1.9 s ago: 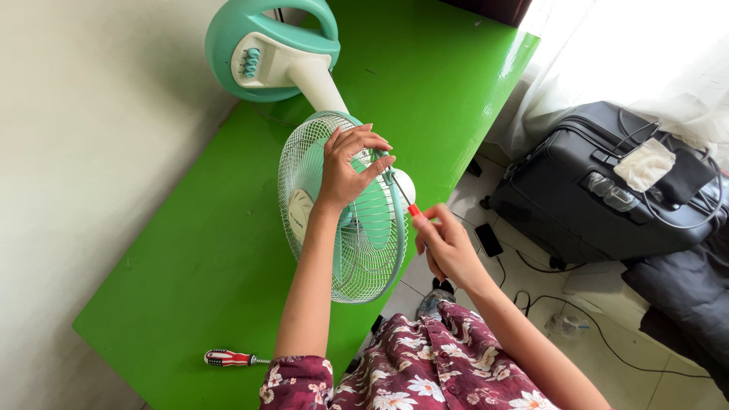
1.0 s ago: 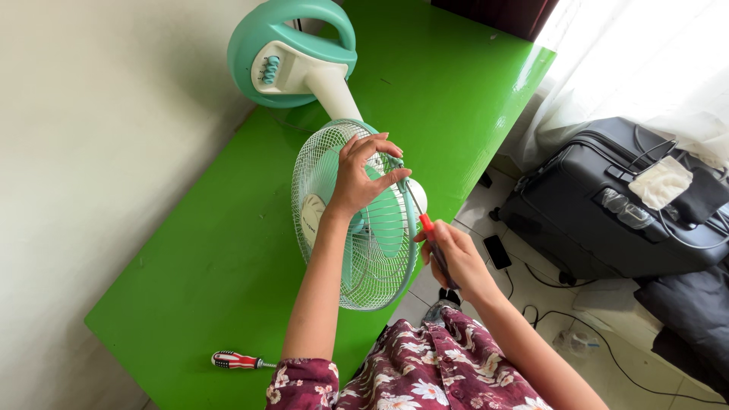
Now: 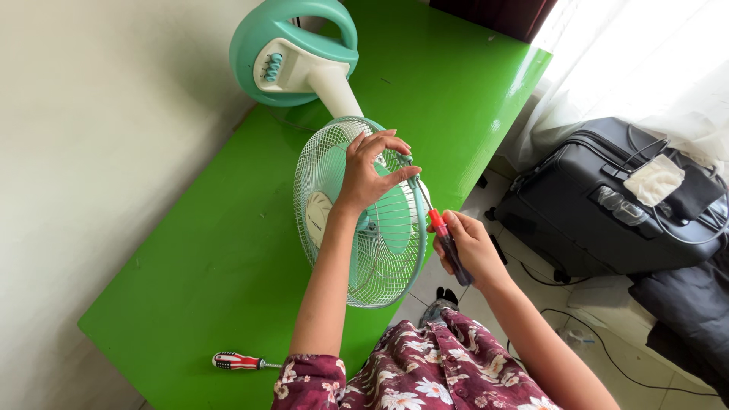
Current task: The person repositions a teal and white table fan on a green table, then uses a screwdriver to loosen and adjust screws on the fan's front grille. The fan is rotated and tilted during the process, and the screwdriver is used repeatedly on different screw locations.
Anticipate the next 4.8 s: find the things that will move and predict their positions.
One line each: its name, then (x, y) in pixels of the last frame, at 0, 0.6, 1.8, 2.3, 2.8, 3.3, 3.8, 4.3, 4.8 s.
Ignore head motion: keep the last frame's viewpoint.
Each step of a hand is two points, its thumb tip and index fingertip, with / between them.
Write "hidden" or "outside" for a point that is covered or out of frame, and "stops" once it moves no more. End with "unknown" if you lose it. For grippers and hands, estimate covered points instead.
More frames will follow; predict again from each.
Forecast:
teal and white table fan: (346, 146) (344, 142) (359, 121) (358, 121) (356, 121) (358, 122) (359, 121) (357, 125) (353, 125)
left hand: (419, 172)/(404, 157) (418, 171)/(399, 152) (417, 188)/(407, 172) (414, 190)/(404, 173) (411, 191)/(402, 174) (411, 191)/(401, 174) (408, 179)/(402, 145) (403, 168)/(403, 153) (408, 169)/(406, 150)
right hand: (448, 211)/(434, 229) (448, 206)/(430, 226) (435, 224)/(437, 229) (445, 217)/(424, 228) (444, 214)/(421, 236) (447, 216)/(423, 244) (447, 212)/(428, 229) (436, 226)/(437, 233) (436, 225)/(431, 227)

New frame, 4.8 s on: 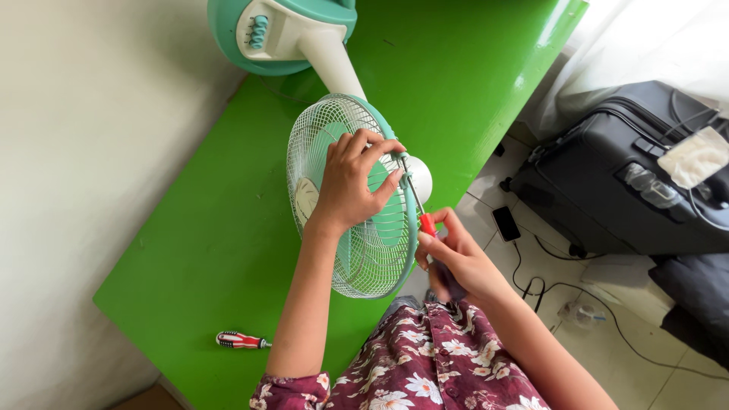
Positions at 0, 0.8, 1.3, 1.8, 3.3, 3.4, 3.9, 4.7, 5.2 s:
teal and white table fan: (338, 125) (329, 136) (323, 137) (298, 141) (296, 163) (294, 161) (291, 158) stops
screwdriver with dark handle and red collar: (428, 228) (433, 222) (429, 217) (382, 215) (355, 253) (355, 254) (353, 256) (362, 253) (355, 254)
left hand: (399, 173)/(398, 153) (395, 176)/(393, 156) (390, 172)/(389, 151) (345, 182)/(341, 161) (344, 284)/(361, 309) (357, 280)/(358, 301) (352, 276)/(358, 288) (375, 263)/(381, 290) (366, 260)/(371, 271)
right hand: (429, 234)/(425, 233) (433, 233)/(444, 237) (431, 227)/(431, 222) (375, 226)/(379, 215) (357, 179)/(338, 175) (356, 179)/(336, 175) (351, 174)/(328, 175) (353, 176)/(338, 168) (352, 176)/(338, 169)

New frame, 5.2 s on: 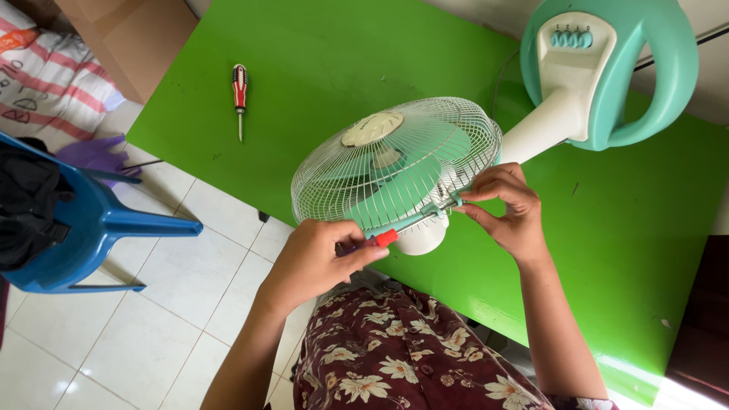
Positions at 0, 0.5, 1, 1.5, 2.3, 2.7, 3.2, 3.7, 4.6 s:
teal and white table fan: (469, 146) (457, 140) (460, 137) (461, 141) (450, 129) (439, 129) (440, 132) (449, 132) (465, 140)
screwdriver with dark handle and red collar: (384, 239) (377, 236) (383, 220) (394, 227) (383, 216) (398, 219) (402, 210) (396, 210) (392, 215)
left hand: (383, 255)/(370, 257) (372, 249)/(345, 256) (379, 226)/(374, 220) (392, 233)/(368, 230) (383, 227)/(361, 219) (400, 236)/(377, 226) (411, 223)/(387, 219) (403, 225)/(374, 222) (397, 222)/(362, 219)
right hand: (458, 210)/(464, 197) (452, 211)/(462, 198) (462, 212)/(476, 202) (469, 220)/(484, 205) (462, 200)/(468, 185) (467, 183)/(474, 177) (474, 183)/(484, 177) (472, 184)/(479, 172) (465, 189)/(470, 174)

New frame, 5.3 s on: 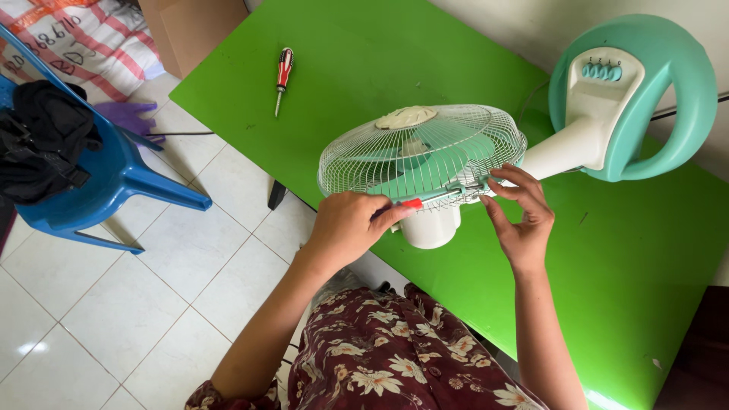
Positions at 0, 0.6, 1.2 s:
left hand: (410, 216)/(387, 222) (410, 207)/(395, 209) (407, 209)/(394, 211)

